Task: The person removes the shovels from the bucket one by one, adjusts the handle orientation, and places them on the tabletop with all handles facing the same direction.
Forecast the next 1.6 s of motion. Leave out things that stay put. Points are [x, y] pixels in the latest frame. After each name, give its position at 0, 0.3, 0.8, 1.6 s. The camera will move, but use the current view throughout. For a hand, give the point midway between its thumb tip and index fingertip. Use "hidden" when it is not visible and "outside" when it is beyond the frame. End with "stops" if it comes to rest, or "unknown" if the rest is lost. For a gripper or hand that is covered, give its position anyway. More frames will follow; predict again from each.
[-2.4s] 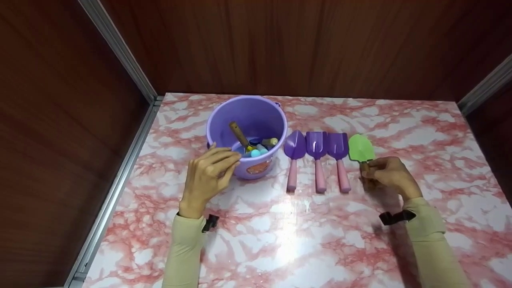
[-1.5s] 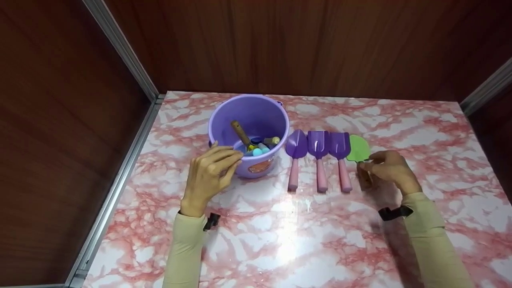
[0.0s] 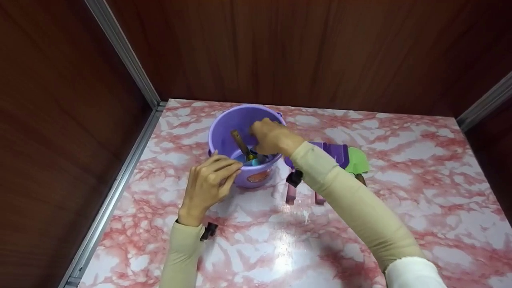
right hand: [259, 143] [266, 149] [267, 150] [270, 136]

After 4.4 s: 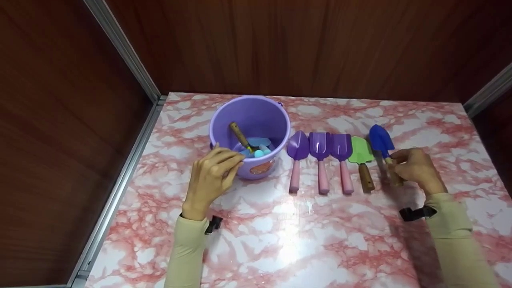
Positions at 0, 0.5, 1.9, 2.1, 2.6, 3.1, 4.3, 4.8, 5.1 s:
right hand: [392, 160] [394, 167] [387, 154] [376, 144] [340, 114] [280, 116] [265, 144] [264, 141] [266, 137]

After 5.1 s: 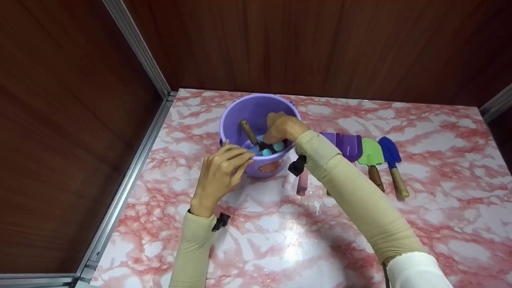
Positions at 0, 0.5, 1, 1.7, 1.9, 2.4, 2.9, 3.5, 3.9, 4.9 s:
light blue rounded shovel: [271, 142] [280, 125] [298, 125] [325, 127] [340, 127] [379, 130] [407, 141] [419, 154] [422, 160] [423, 163]
right hand: [275, 136] [283, 125] [303, 124] [327, 132] [341, 131] [378, 133] [404, 145] [415, 157] [421, 163] [420, 168]

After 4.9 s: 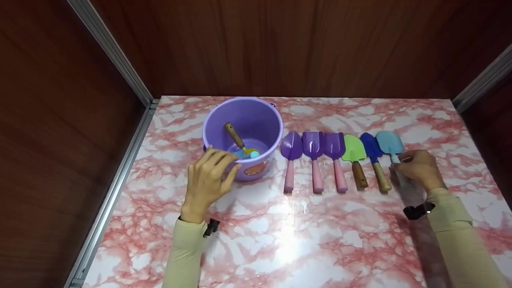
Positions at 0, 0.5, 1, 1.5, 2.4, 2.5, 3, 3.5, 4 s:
light blue pointed trowel: [250, 155] [250, 155] [250, 155] [250, 155] [250, 155] [250, 155] [242, 154] [243, 152] [245, 143]
right hand: [401, 160] [393, 148] [357, 130] [315, 104] [251, 147] [253, 150] [254, 147] [259, 145] [259, 141]

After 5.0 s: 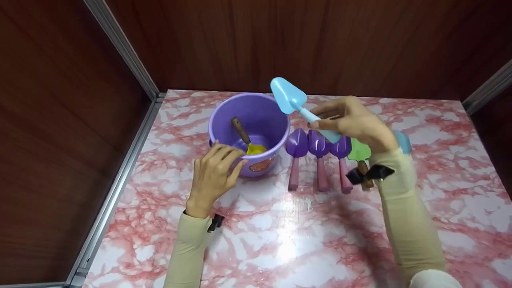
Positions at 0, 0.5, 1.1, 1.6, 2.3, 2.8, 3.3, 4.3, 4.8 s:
light blue pointed trowel: [300, 109] [324, 123] [339, 122] [369, 121] [412, 125] [431, 135] [429, 140] [427, 149] [427, 150]
right hand: [315, 118] [334, 137] [346, 140] [375, 139] [416, 143] [433, 150] [436, 155] [436, 161] [437, 170]

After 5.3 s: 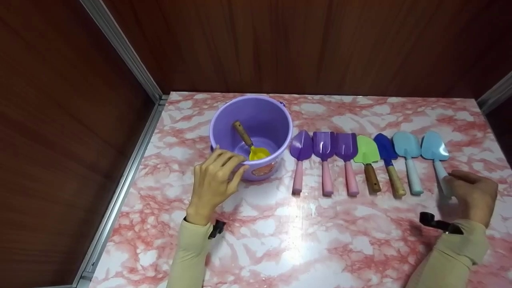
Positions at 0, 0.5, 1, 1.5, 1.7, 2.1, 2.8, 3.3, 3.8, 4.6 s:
yellow shovel with wooden handle: [251, 146] [251, 146] [251, 146] [251, 146] [251, 146] [252, 146] [258, 145] [262, 142] [264, 141] [263, 115]
right hand: [452, 173] [406, 135] [305, 113] [254, 130] [251, 136] [249, 139] [257, 135] [261, 131] [264, 130] [281, 108]

